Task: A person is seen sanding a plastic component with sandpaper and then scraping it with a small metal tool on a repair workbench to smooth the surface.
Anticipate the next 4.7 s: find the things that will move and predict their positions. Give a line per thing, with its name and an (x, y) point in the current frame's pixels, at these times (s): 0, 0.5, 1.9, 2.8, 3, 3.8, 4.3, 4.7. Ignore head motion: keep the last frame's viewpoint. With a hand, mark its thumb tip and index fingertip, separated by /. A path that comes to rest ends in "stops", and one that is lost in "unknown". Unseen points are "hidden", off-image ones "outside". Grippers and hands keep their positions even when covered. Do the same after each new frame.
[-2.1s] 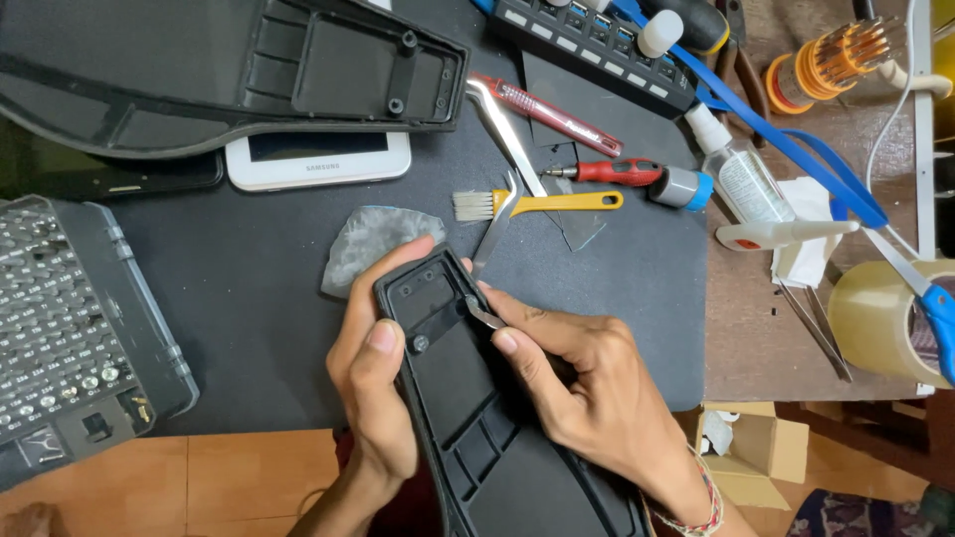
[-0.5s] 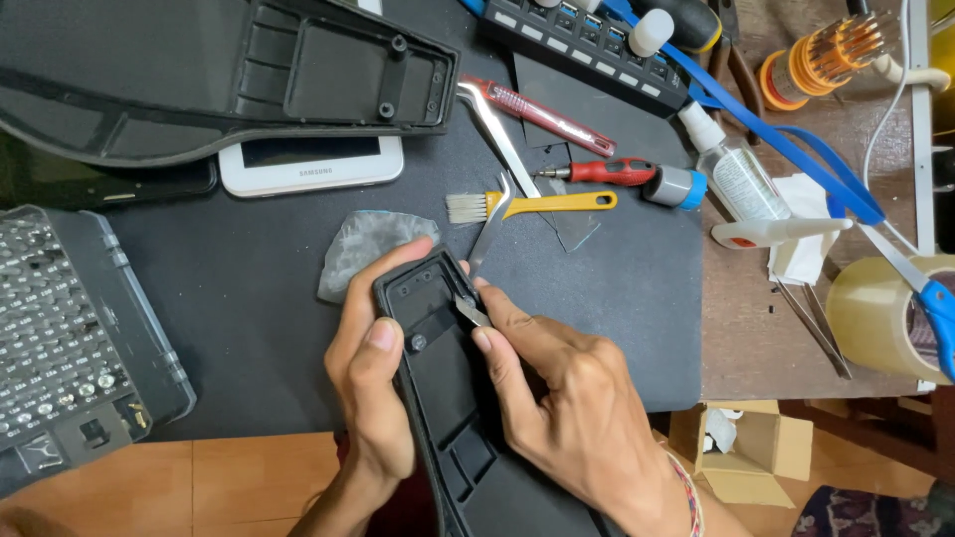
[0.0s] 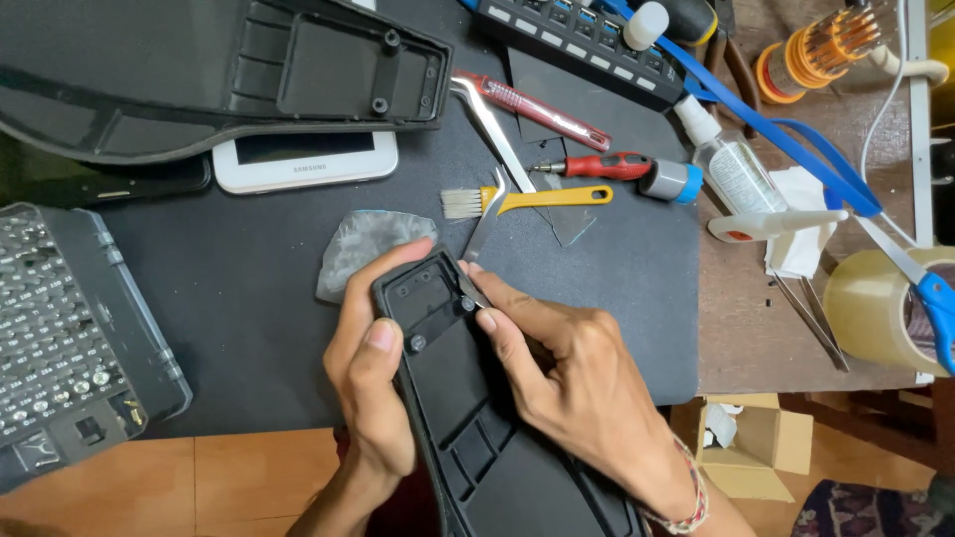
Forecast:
small metal knife with brass-coloured handle: (486, 307) (500, 327) (502, 336) (505, 338) (500, 329) (517, 343) (514, 336) (505, 338)
right hand: (488, 322)/(465, 268) (495, 337)/(470, 286) (495, 344)/(472, 294) (494, 343)/(473, 289) (489, 336)/(464, 294) (506, 347)/(487, 297) (507, 345)/(481, 294) (496, 349)/(484, 289)

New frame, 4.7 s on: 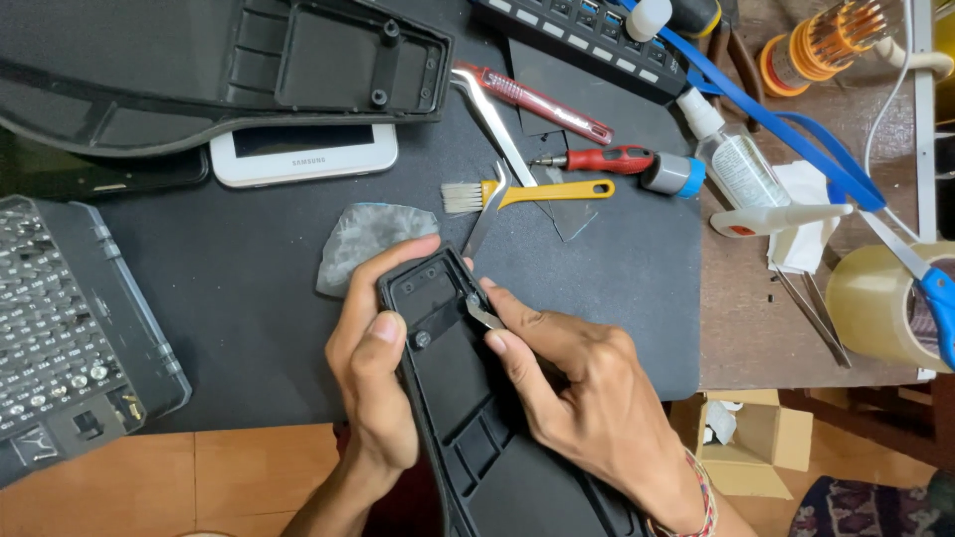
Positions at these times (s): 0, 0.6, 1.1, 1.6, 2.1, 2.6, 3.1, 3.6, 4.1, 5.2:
black plastic Sony cover: (498, 437) (499, 437) (498, 434) (501, 436) (503, 438) (507, 445) (504, 437) (492, 425) (474, 455) (507, 461)
small metal knife with brass-coloured handle: (504, 331) (517, 331) (506, 320) (508, 320) (511, 324) (501, 301) (544, 342) (537, 345) (516, 347) (532, 353)
left hand: (388, 323)/(433, 244) (387, 323)/(430, 246) (392, 318)/(433, 243) (394, 320)/(435, 245) (394, 323)/(438, 245) (404, 321)/(443, 246) (394, 316)/(431, 237) (385, 313)/(435, 258) (367, 318)/(433, 255) (411, 352)/(480, 261)
right hand: (495, 342)/(483, 281) (502, 335)/(483, 284) (491, 324)/(475, 284) (502, 327)/(476, 283) (500, 332)/(480, 287) (502, 320)/(486, 270) (535, 351)/(515, 293) (526, 356)/(513, 299) (519, 349)/(486, 292) (536, 364)/(516, 310)

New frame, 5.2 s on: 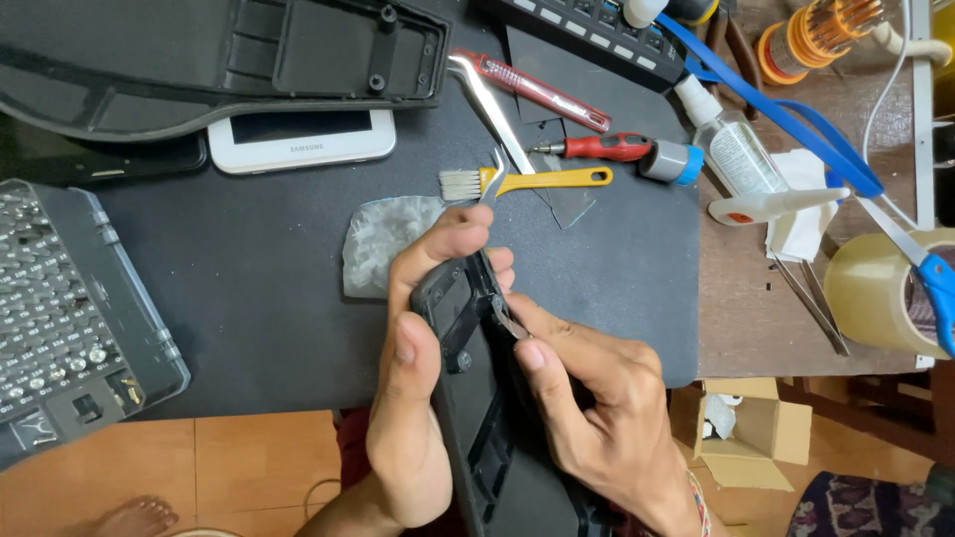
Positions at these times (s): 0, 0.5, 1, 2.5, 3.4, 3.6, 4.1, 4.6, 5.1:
black plastic Sony cover: (500, 440) (503, 455) (508, 454) (506, 464) (528, 485) (562, 490) (624, 456) (613, 459) (590, 480)
small metal knife with brass-coloured handle: (527, 339) (510, 329) (507, 325) (509, 332) (546, 293) (551, 281) stops
left hand: (403, 330)/(474, 245) (423, 338)/(479, 251) (416, 330)/(465, 247) (404, 343)/(456, 258) (418, 284)/(373, 242) (395, 253)/(353, 221) (291, 287)/(375, 242) (425, 409)/(403, 264) (388, 372)/(429, 325)
right hand: (531, 350)/(511, 297) (516, 350)/(504, 309) (514, 345)/(507, 289) (514, 349)/(494, 307) (575, 342)/(538, 280) (754, 534)/(575, 381) (753, 402)/(687, 309) (718, 369)/(664, 309) (674, 368)/(705, 431)

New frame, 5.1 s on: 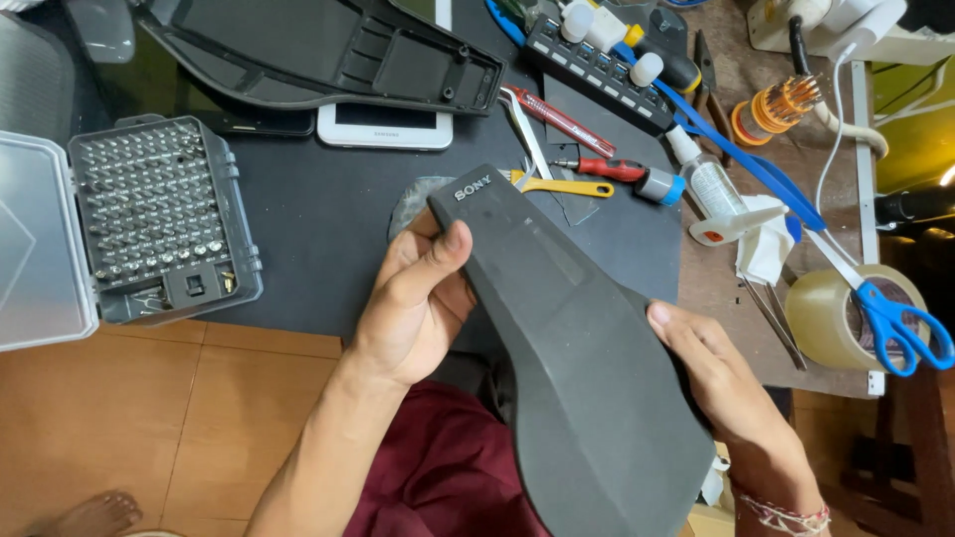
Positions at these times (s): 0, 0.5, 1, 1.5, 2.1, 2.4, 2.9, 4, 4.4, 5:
black plastic Sony cover: (582, 358) (575, 364) (697, 356) (599, 368) (548, 371) (539, 358) (538, 362) (514, 399) (519, 408) (526, 404)
left hand: (464, 229)/(489, 214) (469, 224)/(499, 219) (459, 254)/(429, 163) (453, 236)/(465, 216) (519, 239)/(532, 225) (518, 236)/(530, 223) (517, 231)/(537, 204) (518, 253)/(545, 231) (513, 258)/(554, 232) (510, 256)/(543, 235)
right hand: (651, 305)/(671, 357) (644, 318)/(665, 366) (635, 353)/(631, 381) (700, 305)/(626, 314) (566, 280)/(560, 243) (558, 252)/(559, 248) (624, 227)/(597, 253) (612, 245)/(607, 249) (603, 243)/(599, 244) (573, 268)/(569, 270)

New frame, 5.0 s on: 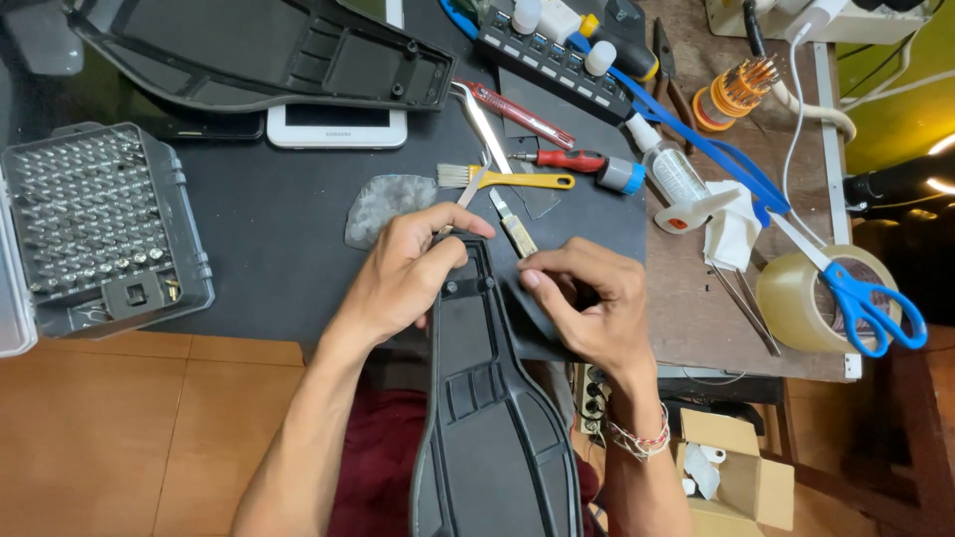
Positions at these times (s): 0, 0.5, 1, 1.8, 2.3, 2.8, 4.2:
black plastic Sony cover: (480, 410) (478, 405) (475, 406) (475, 401) (482, 396) (482, 393) (449, 409)
small metal knife with brass-coloured handle: (525, 248) (525, 248) (525, 248) (525, 248) (526, 255) (541, 248) (569, 292)
left hand: (458, 257)/(495, 234) (456, 255)/(493, 236) (462, 252)/(488, 234) (475, 236)/(489, 237) (483, 258)/(509, 235) (470, 248)/(509, 220) (450, 236)/(509, 246)
right hand: (523, 267)/(520, 269) (497, 298)/(498, 294) (500, 290)/(495, 280) (497, 299)/(500, 297) (524, 257)/(538, 222) (551, 248)/(560, 217) (578, 277)/(533, 256)

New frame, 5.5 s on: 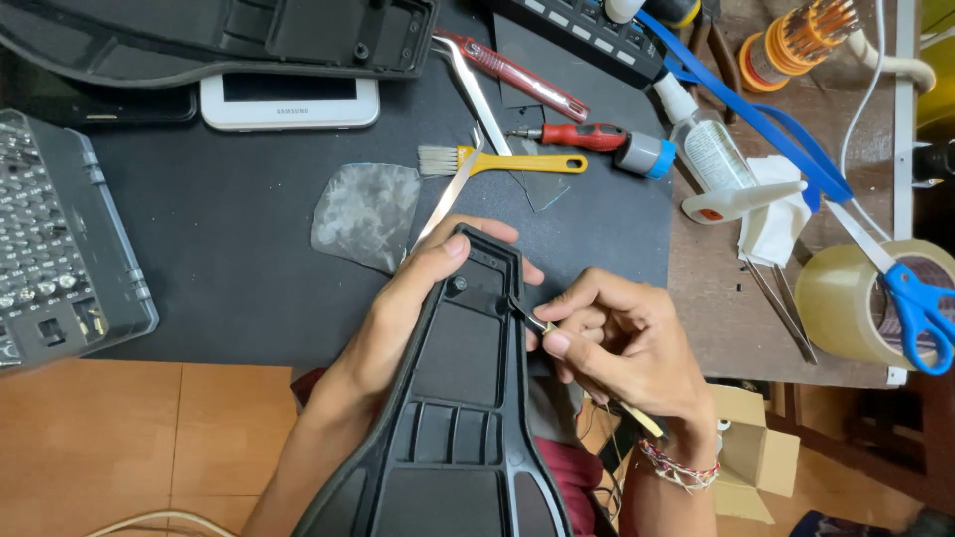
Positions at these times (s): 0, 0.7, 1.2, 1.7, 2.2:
black plastic Sony cover: (452, 433) (430, 443) stops
left hand: (464, 240)/(513, 243) (473, 249)/(526, 262) (473, 252)/(528, 267) stops
right hand: (549, 334)/(542, 323) (550, 355)/(547, 342) (547, 362)/(547, 346) (538, 355)/(544, 349) (540, 370)/(547, 352)

